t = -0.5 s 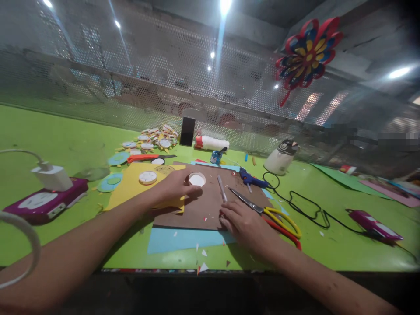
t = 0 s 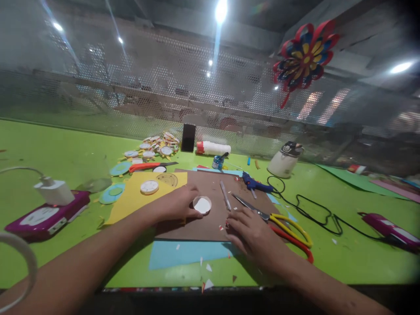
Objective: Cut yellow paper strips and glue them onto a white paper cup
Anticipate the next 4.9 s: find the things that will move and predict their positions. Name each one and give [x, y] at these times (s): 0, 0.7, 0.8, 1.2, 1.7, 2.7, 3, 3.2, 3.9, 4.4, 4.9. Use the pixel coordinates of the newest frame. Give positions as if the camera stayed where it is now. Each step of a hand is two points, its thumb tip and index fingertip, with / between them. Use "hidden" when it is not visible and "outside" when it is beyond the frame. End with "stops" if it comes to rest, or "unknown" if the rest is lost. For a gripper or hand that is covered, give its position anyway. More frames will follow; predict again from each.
left hand: [204, 215]/[202, 203] [204, 217]/[211, 188] [204, 212]/[209, 187] [201, 214]/[207, 186] unknown
right hand: [228, 235]/[224, 228] [231, 201]/[228, 205] [232, 203]/[229, 209] [234, 203]/[230, 209] [236, 198]/[231, 205] [235, 199]/[232, 207] [235, 199]/[233, 209] [235, 200]/[233, 210] [234, 201]/[232, 211] [233, 203]/[231, 212] [233, 204]/[230, 213]

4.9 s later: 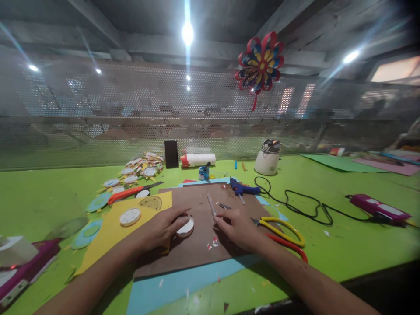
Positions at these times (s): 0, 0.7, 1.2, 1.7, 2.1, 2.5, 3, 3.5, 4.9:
left hand: [187, 218]/[192, 210] [189, 218]/[194, 216] [188, 218]/[193, 217] [188, 219]/[194, 218] [188, 219]/[194, 218] [188, 219]/[194, 218] [183, 211]/[190, 210] [175, 202]/[181, 201] [112, 173]/[115, 163]
right hand: [217, 218]/[217, 228] [217, 220]/[217, 229] [217, 220]/[218, 230] [217, 220]/[217, 229] [217, 220]/[217, 229] [217, 219]/[216, 228] [221, 210]/[220, 220] [243, 189]/[245, 200] [266, 241]/[260, 229]

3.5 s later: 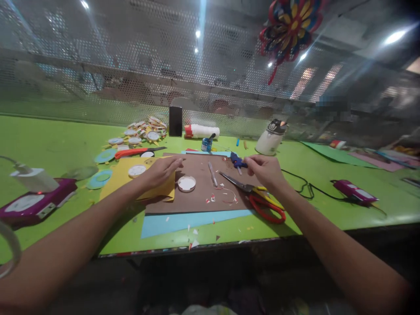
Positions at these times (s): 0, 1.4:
left hand: [182, 161]/[186, 163] [125, 121]/[128, 111]
right hand: [246, 158]/[245, 168] [257, 202]/[252, 194]

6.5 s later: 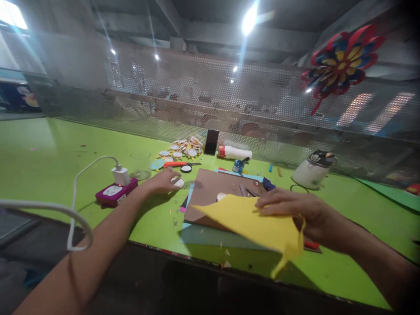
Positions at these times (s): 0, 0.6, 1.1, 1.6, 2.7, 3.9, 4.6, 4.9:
shallow white paper cup: [222, 197] [233, 200] [239, 201] [181, 191] hidden hidden hidden hidden
yellow paper sheet: [256, 225] [271, 241] [300, 213] [249, 205] [229, 190] [234, 193] [242, 181] [256, 167]
left hand: [181, 187]/[181, 179] [192, 185]/[192, 183] [233, 206]/[237, 200] [182, 195]/[184, 180] [217, 171]/[221, 165] [218, 170]/[218, 171] [223, 184]/[225, 182] [223, 173]/[227, 173]
right hand: [275, 220]/[261, 216] [313, 246]/[292, 228] [329, 231]/[324, 218] [277, 218]/[268, 199] [269, 173]/[263, 169] [262, 182]/[258, 185] [265, 182]/[264, 182] [279, 175]/[278, 181]

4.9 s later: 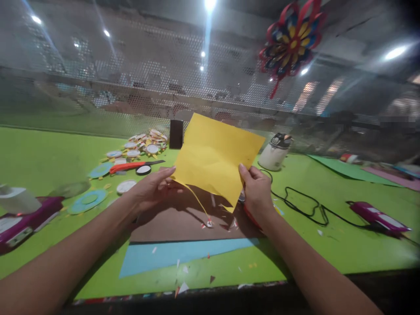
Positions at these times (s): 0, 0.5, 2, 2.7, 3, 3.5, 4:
yellow paper sheet: [215, 160] [205, 171] [174, 203] [177, 243] [183, 227] [184, 224] [184, 219]
left hand: [179, 172]/[185, 171] [173, 168]/[177, 165] [167, 186]/[167, 180] [139, 249]/[149, 240] [138, 242]/[153, 232] [140, 259]/[150, 261] [148, 247]/[145, 255]
right hand: [239, 166]/[240, 172] [220, 183]/[221, 183] [213, 235]/[202, 210] [229, 249]/[217, 243] [230, 250]/[217, 246] [227, 253]/[215, 248] [219, 244]/[221, 254]

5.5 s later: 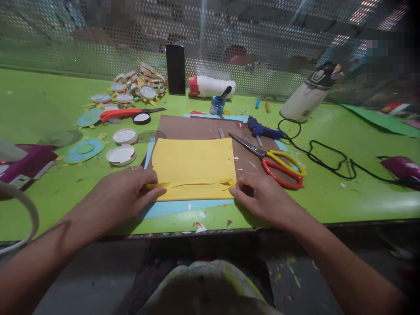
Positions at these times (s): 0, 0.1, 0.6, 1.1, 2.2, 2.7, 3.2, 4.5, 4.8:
left hand: [163, 191]/[153, 194] [162, 192]/[152, 194] [160, 193]/[148, 196] [161, 201]/[155, 200] [159, 198]/[157, 185] [167, 216]/[194, 206] [161, 215]/[194, 205] [131, 218]/[162, 211] [161, 218]/[166, 217]
right hand: [232, 189]/[243, 198] [233, 191]/[242, 198] [232, 190]/[244, 199] [234, 192]/[241, 199] [236, 192]/[236, 183] [222, 210]/[198, 204] [239, 212]/[213, 203] [261, 213]/[238, 200] [255, 200]/[236, 191]

